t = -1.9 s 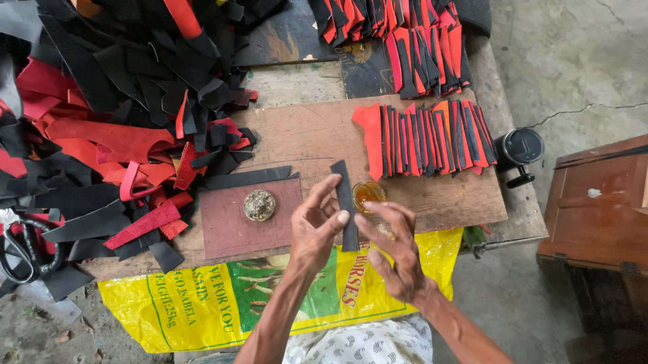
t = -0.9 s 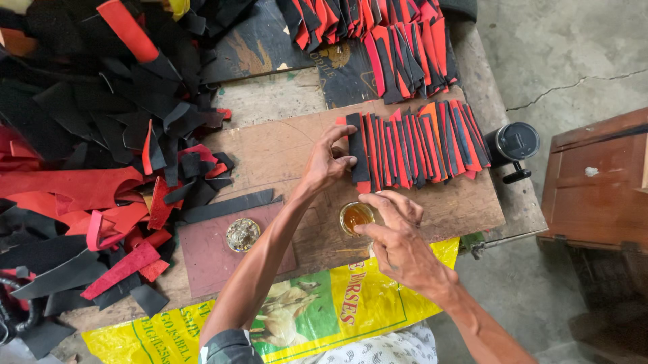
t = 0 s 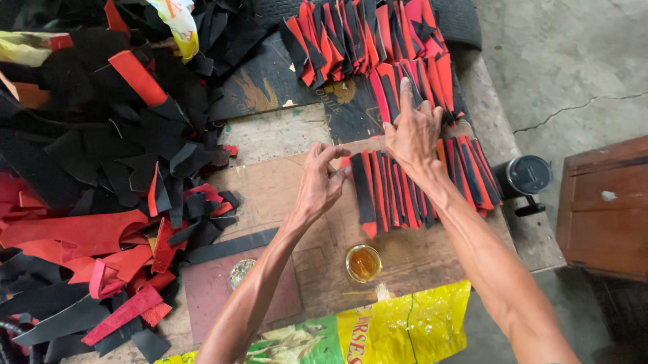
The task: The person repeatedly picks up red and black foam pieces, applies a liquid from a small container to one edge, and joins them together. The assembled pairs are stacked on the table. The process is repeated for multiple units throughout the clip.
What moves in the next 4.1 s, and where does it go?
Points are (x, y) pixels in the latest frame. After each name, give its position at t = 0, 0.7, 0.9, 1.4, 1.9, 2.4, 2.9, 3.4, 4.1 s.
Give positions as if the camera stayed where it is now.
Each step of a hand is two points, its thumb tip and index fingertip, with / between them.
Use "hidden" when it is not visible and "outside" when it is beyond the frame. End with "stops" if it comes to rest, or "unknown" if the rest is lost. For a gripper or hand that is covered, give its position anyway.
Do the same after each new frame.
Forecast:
crimson rectangular foam strip: (380, 98) (354, 149) (339, 221) (359, 301) (356, 301) (347, 290) (345, 283) (326, 275) (348, 296)
left hand: (346, 170)/(347, 152) (344, 182)/(358, 165) (337, 216)/(329, 195) (360, 328)/(352, 265) (360, 325)/(350, 263) (352, 313)/(339, 251) (353, 317)/(328, 242) (343, 310)/(305, 231) (359, 328)/(334, 244)
right hand: (387, 126)/(409, 79) (390, 188)/(408, 136) (403, 220)/(413, 180) (374, 286)/(369, 253) (375, 302)/(369, 274) (373, 322)/(364, 295) (374, 331)/(362, 298) (361, 328)/(359, 311) (380, 318)/(356, 262)

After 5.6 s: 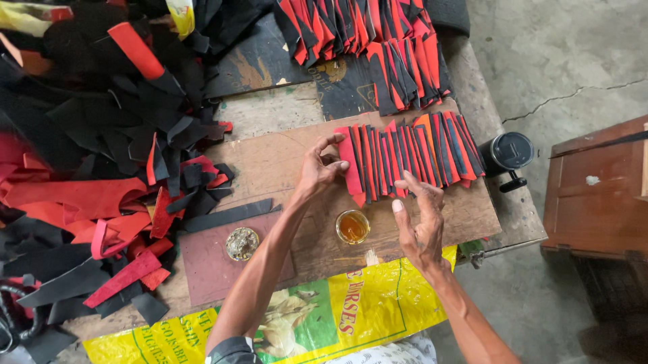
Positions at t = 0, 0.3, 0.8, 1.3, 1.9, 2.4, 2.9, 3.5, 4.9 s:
black tapered foam piece: (382, 87) (382, 87) (382, 87) (374, 88) (300, 159) (289, 245) (327, 274) (340, 283) (324, 239)
left hand: (348, 165)/(345, 136) (353, 170)/(351, 141) (341, 163)/(337, 155) (335, 158)/(332, 148) (304, 177)/(296, 146) (297, 263)/(283, 227) (327, 290)/(322, 240) (344, 302)/(338, 242) (335, 275)/(322, 218)
right hand: (398, 204)/(407, 173) (410, 185)/(419, 157) (389, 114)/(401, 74) (388, 106)/(411, 69) (383, 227)/(362, 219) (375, 251)/(355, 242) (365, 247)/(357, 234) (355, 255)/(349, 224) (351, 290)/(342, 255)

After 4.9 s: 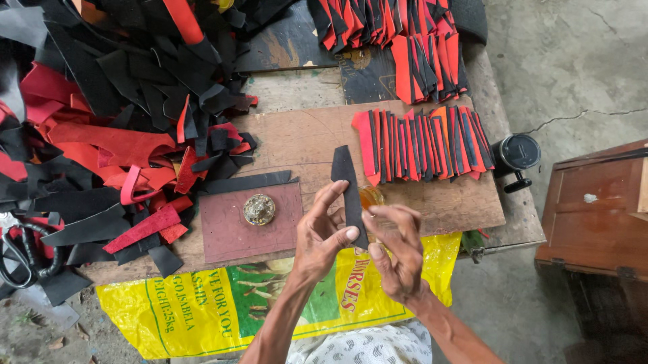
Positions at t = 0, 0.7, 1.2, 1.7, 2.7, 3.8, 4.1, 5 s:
black tapered foam piece: (350, 197) (343, 191) (342, 189) (334, 183) (350, 216) (365, 144) (364, 149) (364, 149)
left hand: (358, 231)/(346, 183) (350, 225)/(336, 180) (354, 223)/(336, 177) (347, 216)/(326, 175) (349, 224)/(346, 186) (364, 156)/(364, 127) (362, 158)/(359, 131) (401, 89)/(392, 83)
right hand: (372, 245)/(365, 215) (363, 244)/(364, 226) (372, 240)/(366, 202) (364, 246)/(363, 223) (372, 232)/(360, 208) (411, 176)/(420, 144) (424, 112)/(435, 77) (427, 97)/(423, 59)

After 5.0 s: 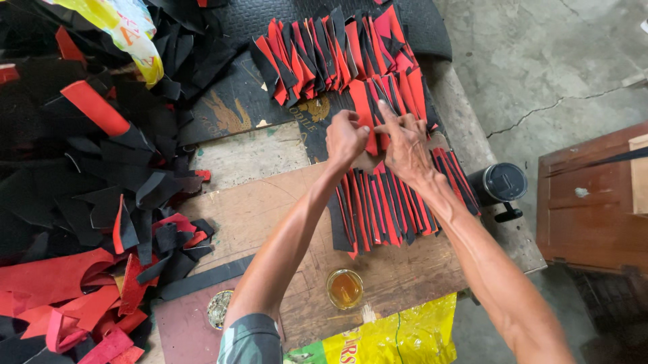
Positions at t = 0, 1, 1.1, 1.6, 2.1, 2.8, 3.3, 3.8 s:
red tapered foam piece: (362, 115) (305, 164) (288, 193) (253, 355) outside outside outside outside
left hand: (365, 127)/(355, 119) (290, 173)/(304, 148) (283, 198)/(287, 177) (263, 316)/(241, 290) (296, 360)/(279, 309) (297, 363)/(283, 313) outside/(292, 312) outside/(310, 306)
right hand: (395, 138)/(384, 101) (400, 183)/(387, 172) (392, 251)/(365, 251) (375, 316)/(344, 304) (378, 313)/(352, 312) (380, 315)/(352, 307) (372, 318)/(348, 306) (381, 334)/(362, 349)

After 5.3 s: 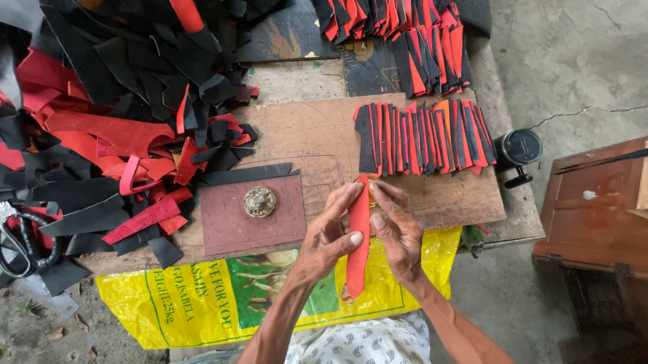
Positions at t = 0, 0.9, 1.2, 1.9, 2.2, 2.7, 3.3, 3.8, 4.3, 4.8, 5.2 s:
red tapered foam piece: (358, 235) (356, 227) (356, 223) (359, 220) (357, 216) (347, 206) (333, 197) (346, 194) (345, 190) (341, 186) (341, 185)
left hand: (363, 239)/(359, 187) (361, 228)/(352, 180) (357, 224)/(349, 176) (362, 228)/(357, 186) (362, 222)/(355, 181) (354, 211)/(337, 169) (340, 212)/(335, 189) (355, 231)/(347, 183) (356, 229)/(345, 177) (354, 222)/(338, 173) (357, 223)/(338, 171)
right hand: (375, 217)/(372, 189) (373, 222)/(368, 195) (374, 225)/(368, 201) (380, 206)/(375, 169) (375, 216)/(370, 178) (374, 239)/(363, 214) (394, 214)/(375, 201) (376, 216)/(371, 195) (376, 225)/(361, 210) (378, 229)/(362, 214) (378, 232)/(362, 217)

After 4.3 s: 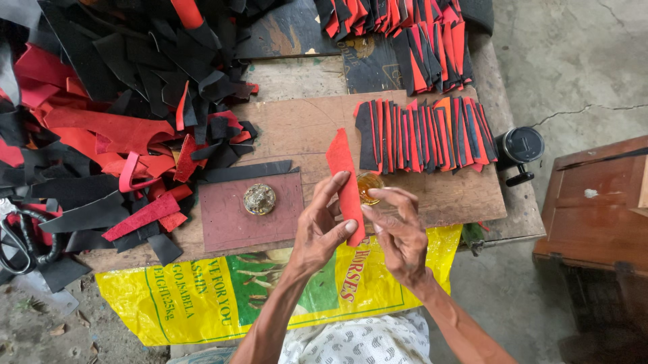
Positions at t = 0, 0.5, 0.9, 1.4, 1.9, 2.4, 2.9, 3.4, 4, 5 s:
red tapered foam piece: (346, 186) (343, 182) (342, 181) (342, 179) (344, 180) (342, 178) (350, 182) (348, 124) (366, 133) (366, 137)
left hand: (357, 225)/(346, 173) (355, 218)/(339, 169) (358, 219)/(339, 167) (356, 219)/(336, 166) (358, 221)/(340, 166) (355, 218)/(335, 165) (359, 225)/(346, 167) (345, 144)/(344, 107) (366, 151)/(362, 116) (359, 113)/(359, 96)
right hand: (377, 221)/(362, 206) (379, 225)/(363, 211) (380, 228)/(364, 213) (386, 227)/(371, 212) (386, 228)/(366, 214) (385, 235)/(363, 223) (383, 223)/(364, 198) (420, 179)/(422, 149) (419, 179)/(422, 147) (412, 85)/(433, 44)

